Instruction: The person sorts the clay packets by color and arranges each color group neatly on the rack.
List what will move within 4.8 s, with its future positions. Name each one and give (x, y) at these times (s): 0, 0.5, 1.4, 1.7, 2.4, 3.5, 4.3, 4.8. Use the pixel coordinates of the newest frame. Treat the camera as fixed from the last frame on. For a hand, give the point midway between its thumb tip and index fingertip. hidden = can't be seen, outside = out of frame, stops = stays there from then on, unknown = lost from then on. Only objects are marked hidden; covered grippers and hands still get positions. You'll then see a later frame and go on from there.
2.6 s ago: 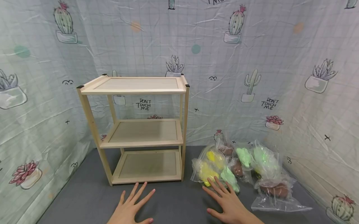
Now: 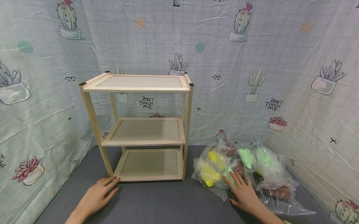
green clay in clear bag: (229, 175) (228, 175) (228, 176) (228, 175) (237, 144) (211, 80) (170, 78) (168, 79)
left hand: (117, 185) (96, 167) (102, 154) stops
right hand: (225, 190) (224, 187) (225, 180) (226, 177) (235, 147) (210, 82) (170, 78) (168, 87)

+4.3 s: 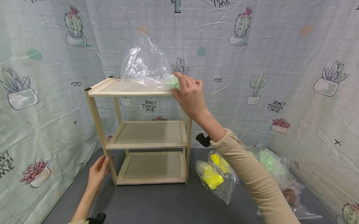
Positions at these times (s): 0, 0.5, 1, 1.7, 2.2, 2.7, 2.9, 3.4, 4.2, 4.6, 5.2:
green clay in clear bag: (171, 82) (170, 83) (160, 83) (128, 83) (110, 83) stops
right hand: (172, 81) (170, 91) (160, 96) (130, 95) (114, 95) (125, 94) (141, 99) (181, 125) (246, 153) (265, 156) (274, 158)

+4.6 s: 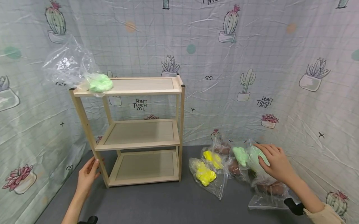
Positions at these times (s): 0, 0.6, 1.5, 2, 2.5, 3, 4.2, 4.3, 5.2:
green clay in clear bag: (257, 155) (257, 155) (257, 156) (256, 157) (254, 157) (255, 154) (243, 128) (241, 124) (221, 84)
right hand: (255, 151) (263, 153) (258, 161) (253, 164) (253, 164) (259, 159) (251, 132) (249, 129) (229, 89)

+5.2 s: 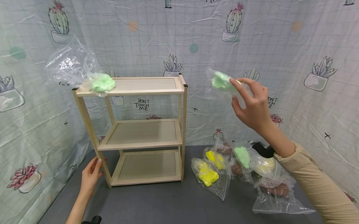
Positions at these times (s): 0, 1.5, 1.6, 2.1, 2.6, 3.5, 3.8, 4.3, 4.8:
green clay in clear bag: (223, 82) (171, 74) (170, 74) (171, 74) (157, 73) (129, 72) (123, 73) stops
right hand: (231, 88) (171, 84) (172, 84) (177, 86) (160, 88) (131, 89) (125, 89) (138, 90) (167, 103)

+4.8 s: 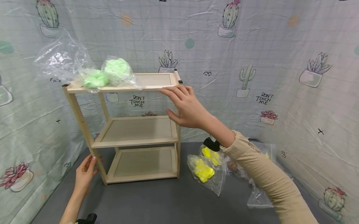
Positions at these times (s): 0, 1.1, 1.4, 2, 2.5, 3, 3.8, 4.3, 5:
green clay in clear bag: (236, 149) (236, 149) (236, 149) (237, 151) (236, 151) (235, 150) (235, 148) (234, 143) (224, 114)
right hand: (161, 100) (236, 135) (241, 142) (240, 151) (238, 154) (236, 156) (239, 153) (239, 147) (232, 120)

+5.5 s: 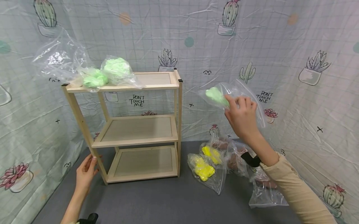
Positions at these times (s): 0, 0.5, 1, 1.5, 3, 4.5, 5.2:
green clay in clear bag: (218, 97) (208, 78) (188, 69) (168, 75) (156, 74) (145, 72) (145, 73)
right hand: (225, 103) (218, 83) (193, 72) (174, 76) (167, 77) (141, 88) (180, 105)

